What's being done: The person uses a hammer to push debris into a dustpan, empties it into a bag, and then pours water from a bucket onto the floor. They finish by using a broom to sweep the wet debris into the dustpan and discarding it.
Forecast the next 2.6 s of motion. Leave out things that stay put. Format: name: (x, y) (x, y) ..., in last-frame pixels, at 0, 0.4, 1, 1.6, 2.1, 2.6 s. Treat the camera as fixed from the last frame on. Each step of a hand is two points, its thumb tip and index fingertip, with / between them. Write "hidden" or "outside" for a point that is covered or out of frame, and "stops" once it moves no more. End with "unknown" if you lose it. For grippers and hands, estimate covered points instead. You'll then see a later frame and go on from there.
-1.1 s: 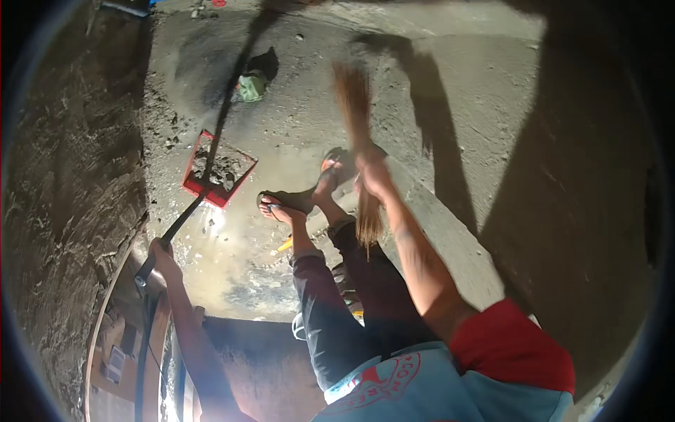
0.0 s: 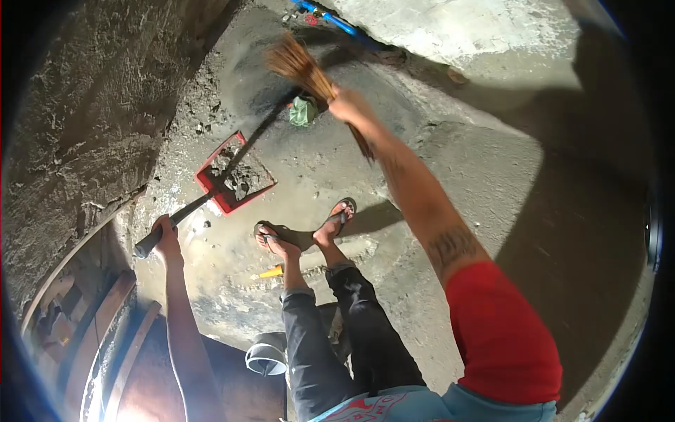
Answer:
brown stick broom: (325, 91) (363, 145) (411, 180) (329, 179) (362, 136) (409, 157)
left hand: (164, 215)/(164, 214) (163, 211)/(165, 210) (154, 219)/(154, 215) (349, 192)/(343, 184) (362, 151)/(359, 146) (408, 166)/(408, 145)
right hand: (333, 97)/(334, 90) (361, 147)/(364, 138) (411, 180)/(408, 181) (412, 240)/(409, 228) (359, 272)/(378, 261) (363, 284)/(378, 273)

